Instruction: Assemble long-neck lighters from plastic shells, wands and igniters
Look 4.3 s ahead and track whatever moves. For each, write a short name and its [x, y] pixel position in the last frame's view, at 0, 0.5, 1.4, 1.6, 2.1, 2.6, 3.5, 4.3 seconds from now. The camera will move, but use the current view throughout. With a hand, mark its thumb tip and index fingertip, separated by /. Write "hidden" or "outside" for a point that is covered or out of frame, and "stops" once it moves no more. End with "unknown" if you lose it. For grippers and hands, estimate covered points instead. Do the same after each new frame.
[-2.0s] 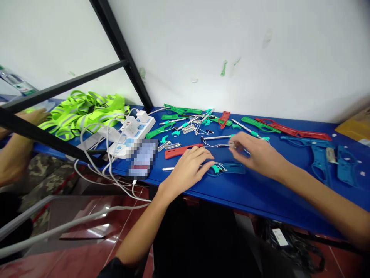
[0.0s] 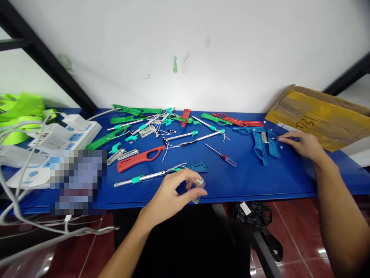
clear lighter fuel tank: [198, 188] [190, 172] [201, 181] [201, 179] [201, 178] [203, 180] [203, 185] [205, 191]
left hand: [207, 190]/[202, 185] [195, 175]/[193, 173] [200, 179]/[209, 184] [199, 177]/[208, 182] [199, 177]/[209, 180] [201, 180]/[208, 188] [199, 184]/[207, 193] [203, 188]/[199, 189]
right hand: [279, 138]/[281, 138] [215, 169]/[210, 171] [209, 181]/[204, 180] [210, 181]/[204, 181] [209, 183]/[203, 183] [210, 186]/[205, 185] [209, 188]/[204, 186] [202, 194]/[200, 175]

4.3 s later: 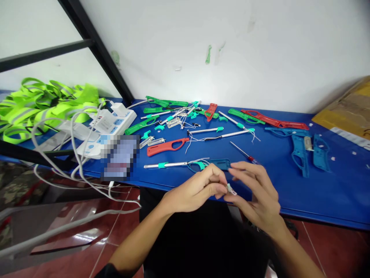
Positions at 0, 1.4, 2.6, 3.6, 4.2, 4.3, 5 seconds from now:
clear lighter fuel tank: [230, 190] [216, 164] [214, 165] [214, 165] [217, 161] stops
left hand: [229, 186]/[223, 187] [207, 158]/[208, 161] [208, 160]/[209, 164] [209, 164]/[212, 158] [206, 174]/[207, 162] [207, 174]/[207, 163] [201, 164]/[206, 163]
right hand: [226, 192]/[227, 173] [217, 166]/[212, 159] [218, 167]/[210, 160] [218, 166]/[208, 159] [220, 164]/[213, 155] stops

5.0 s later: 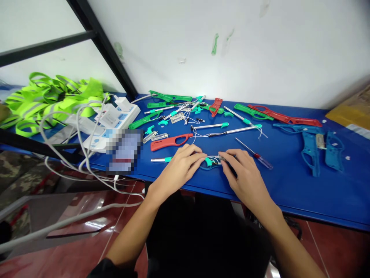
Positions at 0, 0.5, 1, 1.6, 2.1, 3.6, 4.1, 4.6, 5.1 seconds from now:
clear lighter fuel tank: [222, 159] [221, 160] [222, 161] [221, 161] [222, 161] hidden hidden [235, 165] [235, 165]
left hand: [205, 159]/[210, 158] [206, 163]/[207, 161] [208, 166]/[210, 159] [209, 167]/[211, 160] [211, 171]/[215, 157] [213, 174]/[221, 163] [215, 175]/[219, 155] [195, 171]/[198, 158] [199, 164]/[203, 162]
right hand: [223, 162]/[218, 153] [225, 162]/[217, 154] [230, 163]/[216, 156] [231, 164]/[218, 158] [231, 170]/[219, 159] [230, 173]/[213, 161] [229, 177]/[214, 165] [229, 180]/[221, 167] [234, 174]/[213, 163]

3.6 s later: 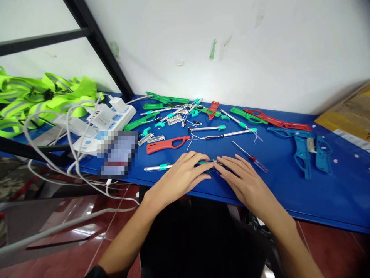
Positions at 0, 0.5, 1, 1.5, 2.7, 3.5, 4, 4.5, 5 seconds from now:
blue lighter body with metal wand: [204, 164] [207, 167] [211, 169] stops
blue shell cover half: [302, 155] [302, 155] [302, 155] [302, 155] [302, 155] [302, 155] [302, 155] [285, 159] [245, 168]
red shell half: [261, 116] [261, 116] [261, 116] [261, 116] [251, 111] [259, 116] stops
left hand: [210, 178]/[218, 166] [212, 178]/[216, 159] [192, 174]/[195, 162] [196, 168]/[199, 165] [195, 168]/[205, 159] [198, 169]/[203, 160] [198, 169]/[203, 161] [199, 169]/[202, 160] [213, 184]/[219, 161]
right hand: [227, 177]/[210, 164] [225, 180]/[211, 168] [226, 184]/[217, 170] [231, 177]/[210, 167] [249, 117]/[248, 116] [282, 137]/[281, 131] [286, 134]/[294, 134] unknown

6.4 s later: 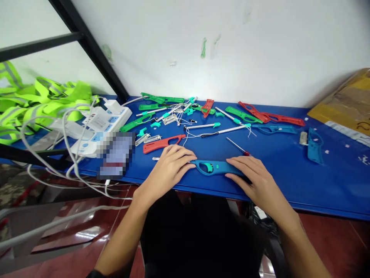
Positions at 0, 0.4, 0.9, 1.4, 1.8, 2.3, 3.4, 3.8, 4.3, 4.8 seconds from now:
blue lighter body with metal wand: [207, 168] [206, 168] [206, 168] [206, 169] [211, 171] [209, 170] [200, 166] [200, 173] [202, 186] [202, 177]
blue shell cover half: [217, 167] [217, 167] [216, 167] [215, 166] [222, 169] [218, 171] [211, 172] [208, 173] [212, 185] [216, 176]
left hand: [196, 165]/[199, 160] [195, 164]/[197, 160] [195, 164]/[199, 162] [195, 163]/[196, 162] [197, 163]/[198, 161] [203, 172]/[212, 164] [199, 165]/[194, 156] [211, 179]/[210, 165] [207, 193]/[212, 185] [191, 177]/[197, 171]
right hand: [228, 175]/[225, 162] [228, 176]/[224, 162] [227, 175]/[221, 163] [225, 175]/[219, 164] [225, 178]/[225, 173] [223, 179]/[219, 169] [227, 162]/[210, 172] [217, 180]/[215, 173] [222, 188]/[218, 183] [227, 186]/[223, 168]

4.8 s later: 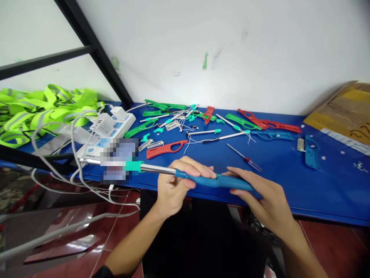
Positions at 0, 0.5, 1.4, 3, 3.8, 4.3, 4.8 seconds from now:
blue lighter body with metal wand: [205, 181] [201, 167] [193, 156] [194, 162] [196, 161] [196, 158] [199, 157]
blue shell cover half: [219, 181] [213, 173] [204, 163] [195, 175] [197, 176] [199, 171] [205, 167]
left hand: [196, 182]/[202, 176] [186, 162]/[195, 155] [201, 154]/[200, 152] [201, 153]/[204, 155] [204, 155]/[206, 158] [202, 154]/[204, 153] [206, 155]/[203, 151]
right hand: [229, 191]/[225, 173] [232, 179]/[219, 182] [225, 179]/[222, 161] unknown

